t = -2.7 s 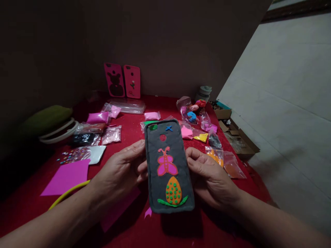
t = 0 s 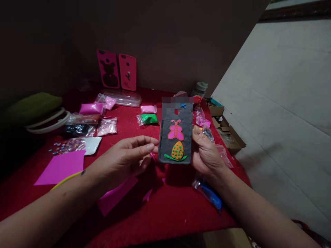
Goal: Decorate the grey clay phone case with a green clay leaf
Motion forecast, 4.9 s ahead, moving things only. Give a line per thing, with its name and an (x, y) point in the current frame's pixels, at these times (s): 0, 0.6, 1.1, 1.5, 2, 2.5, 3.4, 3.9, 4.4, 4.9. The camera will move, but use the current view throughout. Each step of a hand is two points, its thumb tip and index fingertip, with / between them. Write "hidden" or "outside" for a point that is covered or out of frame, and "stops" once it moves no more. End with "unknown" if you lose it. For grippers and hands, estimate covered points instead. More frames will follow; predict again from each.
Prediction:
grey clay phone case with butterfly: (176, 133) (175, 134) (174, 137) (173, 141) (170, 142) (169, 145) (170, 147) stops
left hand: (157, 148)/(158, 145) (166, 178)/(172, 164) (166, 179)/(176, 162) (153, 142)/(162, 138) (153, 139)/(159, 138) (153, 138)/(159, 140) (153, 140)/(158, 142) (162, 156)/(165, 148) (161, 155)/(165, 150) (156, 147)/(159, 153)
right hand: (190, 128)/(190, 132) (188, 130)/(189, 131) (186, 131)/(188, 134) (184, 133)/(185, 136) (182, 136)/(179, 136) (181, 137)/(176, 136) (181, 139)/(178, 137) (180, 139)/(174, 136) (180, 140)/(173, 134) (180, 141)/(177, 139)

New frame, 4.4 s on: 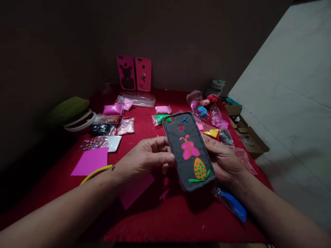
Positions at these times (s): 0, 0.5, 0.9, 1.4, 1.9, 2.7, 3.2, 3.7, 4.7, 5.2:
grey clay phone case with butterfly: (189, 150) (187, 151) (186, 152) (186, 155) (186, 155) (186, 158) (192, 143) (195, 141) (191, 142) (193, 147)
left hand: (179, 156)/(182, 151) (174, 147)/(176, 153) (173, 143)/(172, 151) (168, 136)/(170, 144) (169, 137)/(168, 144) (170, 138)/(173, 143) (175, 146)/(181, 152) (187, 182)/(191, 153) (183, 178)/(186, 150) (180, 183)/(184, 161)
right hand: (198, 141)/(189, 135) (198, 143)/(194, 140) (198, 144)/(197, 146) (199, 145)/(198, 149) (197, 144)/(193, 147) (196, 142)/(183, 137) (204, 131)/(200, 130) (207, 131)/(206, 130) (213, 123)/(205, 123) (207, 127)/(203, 125)

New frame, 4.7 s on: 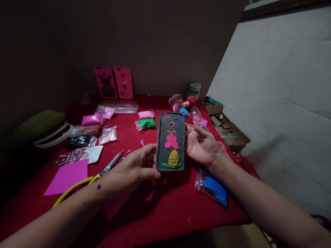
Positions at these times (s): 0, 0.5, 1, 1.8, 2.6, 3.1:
left hand: (164, 177)/(168, 150) (163, 182)/(167, 161) (161, 178)/(166, 156) (151, 152)/(151, 142) (156, 155)/(157, 147) (156, 155)/(156, 148)
right hand: (189, 122)/(182, 123) (185, 126)/(180, 125) (183, 126)/(180, 123) (178, 123)/(171, 120) (180, 124)/(172, 122) (178, 129)/(168, 126)

